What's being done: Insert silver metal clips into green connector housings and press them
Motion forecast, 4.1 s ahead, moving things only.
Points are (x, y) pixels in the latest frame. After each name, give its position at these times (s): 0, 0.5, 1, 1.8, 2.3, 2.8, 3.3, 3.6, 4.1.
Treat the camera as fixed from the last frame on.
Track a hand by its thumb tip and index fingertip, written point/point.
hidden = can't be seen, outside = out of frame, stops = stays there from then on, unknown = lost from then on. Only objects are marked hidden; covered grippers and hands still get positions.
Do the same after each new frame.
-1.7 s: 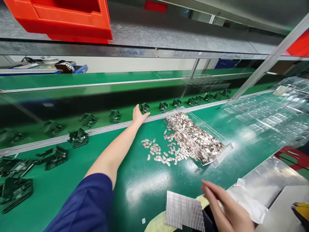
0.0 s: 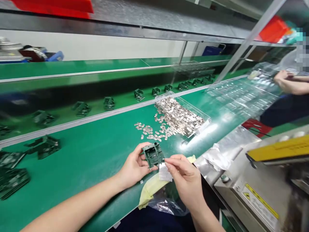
green connector housing: (154, 155) (171, 170) (170, 175) (182, 186) (181, 165) (182, 167) (181, 165) (189, 180) (194, 185)
left hand: (157, 167)/(151, 146) (169, 175)/(171, 161) (170, 174)/(171, 164) (181, 188)/(186, 178) (178, 169)/(182, 159) (177, 169)/(182, 160) (179, 168)/(181, 158) (184, 180)/(187, 168) (187, 187)/(192, 177)
right hand: (168, 164)/(164, 162) (175, 171)/(182, 166) (174, 173)/(179, 169) (190, 188)/(193, 183) (174, 185)/(168, 189) (170, 184)/(167, 186) (186, 196)/(182, 195) (190, 182)/(188, 182) (194, 184)/(194, 188)

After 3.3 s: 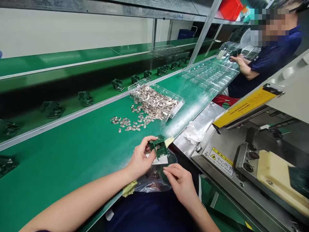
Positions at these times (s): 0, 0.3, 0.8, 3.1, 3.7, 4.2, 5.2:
green connector housing: (300, 180) (300, 180) (300, 180) (110, 78) (114, 85) stops
green connector housing: (158, 146) (157, 157) (162, 167) hidden hidden hidden hidden
green connector housing: (85, 98) (85, 98) (85, 98) (85, 98) (93, 90) (81, 144) (139, 157)
silver metal clip: hidden hidden hidden hidden (137, 109) (137, 116) (143, 158)
left hand: (156, 149)/(157, 139) (158, 158)/(160, 147) (160, 163)/(163, 153) (118, 84)/(109, 78) (95, 92)/(93, 87) (92, 145)/(72, 125) (140, 165)/(134, 151)
right hand: (165, 171)/(162, 171) (163, 158)/(162, 158) (165, 159)/(166, 162) (178, 146)/(174, 141) (139, 112)/(139, 112) (138, 121)/(135, 119) (144, 161)/(141, 162)

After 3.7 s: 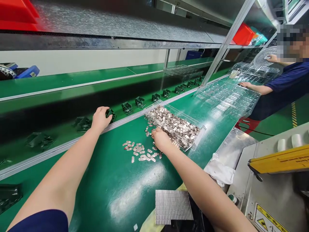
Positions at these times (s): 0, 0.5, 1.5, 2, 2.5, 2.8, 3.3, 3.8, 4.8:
green connector housing: (110, 115) (90, 182) (159, 213) (160, 218) (163, 227) (165, 225) (174, 182) (176, 177) (194, 218)
silver metal clip: (151, 133) (153, 148) (166, 222) hidden hidden hidden hidden hidden hidden
left hand: (111, 114)/(110, 108) (101, 182)/(85, 157) outside/(154, 208) outside/(156, 213) outside/(159, 216) outside/(164, 212) (174, 195)/(173, 180) (173, 189)/(173, 175) outside/(193, 216)
right hand: (153, 137)/(153, 137) (155, 154)/(151, 149) (167, 227)/(164, 229) (166, 227)/(165, 229) outside outside/(182, 231) (171, 229)/outside (168, 221)/(167, 226) outside

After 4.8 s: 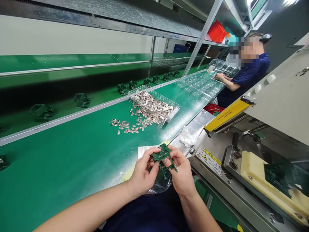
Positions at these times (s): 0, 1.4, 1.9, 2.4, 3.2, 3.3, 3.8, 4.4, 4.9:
green connector housing: (285, 177) (197, 171) (191, 169) (110, 87) (114, 91) stops
green connector housing: (164, 160) (280, 175) stops
green connector housing: (82, 101) (82, 101) (82, 101) (82, 101) (74, 103) (70, 109) (86, 128) (127, 151) (129, 153)
silver metal clip: hidden hidden hidden hidden (130, 113) (129, 120) (132, 146) (138, 155) hidden
left hand: (159, 162)/(160, 152) (194, 175)/(204, 163) (189, 172)/(200, 162) (116, 90)/(107, 84) (92, 121)/(83, 112) (94, 132)/(77, 119) (107, 145)/(105, 131) (130, 160)/(131, 149) (131, 161)/(132, 151)
right hand: (162, 158)/(168, 161) outside unknown

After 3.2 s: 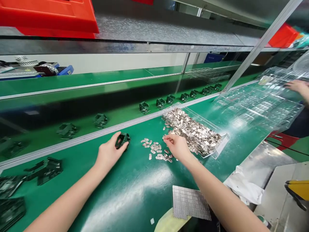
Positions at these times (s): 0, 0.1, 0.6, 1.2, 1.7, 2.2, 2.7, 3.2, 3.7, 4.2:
green connector housing: (122, 140) (122, 150) (136, 171) (181, 231) outside (199, 214) (205, 194) (211, 197) (209, 199) outside
silver metal clip: (164, 137) (164, 147) (171, 197) (182, 219) hidden hidden hidden hidden hidden hidden
left hand: (127, 141)/(120, 131) (127, 156)/(115, 138) (140, 180)/(138, 158) (171, 223)/(173, 204) (172, 224)/(172, 206) (187, 208)/(190, 191) (193, 194)/(196, 180) (200, 198)/(199, 183) (204, 197)/(196, 180) outside/(217, 226)
right hand: (165, 140)/(163, 141) (166, 147)/(163, 148) (174, 196)/(176, 187) (181, 222)/(188, 214) (180, 224)/(189, 215) outside (196, 229)/outside (192, 226)/(185, 231) outside outside

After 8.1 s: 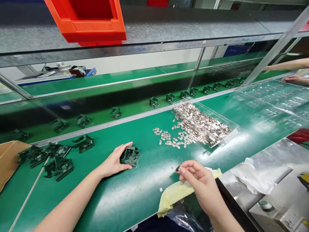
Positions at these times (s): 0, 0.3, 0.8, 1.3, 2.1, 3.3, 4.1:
green connector housing: (129, 156) (162, 173) (180, 192) (185, 193) (187, 196) (216, 178) (218, 166)
silver metal clip: (177, 169) (172, 179) (181, 189) hidden hidden hidden hidden
left hand: (131, 166)/(131, 143) (166, 182)/(157, 160) (179, 199)/(174, 178) (176, 192)/(175, 178) (177, 194)/(175, 179) (203, 177)/(205, 165) (204, 167)/(207, 156)
right hand: (182, 167)/(181, 170) (177, 181)/(177, 183) (180, 189)/(179, 193) (180, 190)/(180, 195) (184, 192)/(189, 197) (202, 199)/(194, 202) (198, 203)/(195, 205)

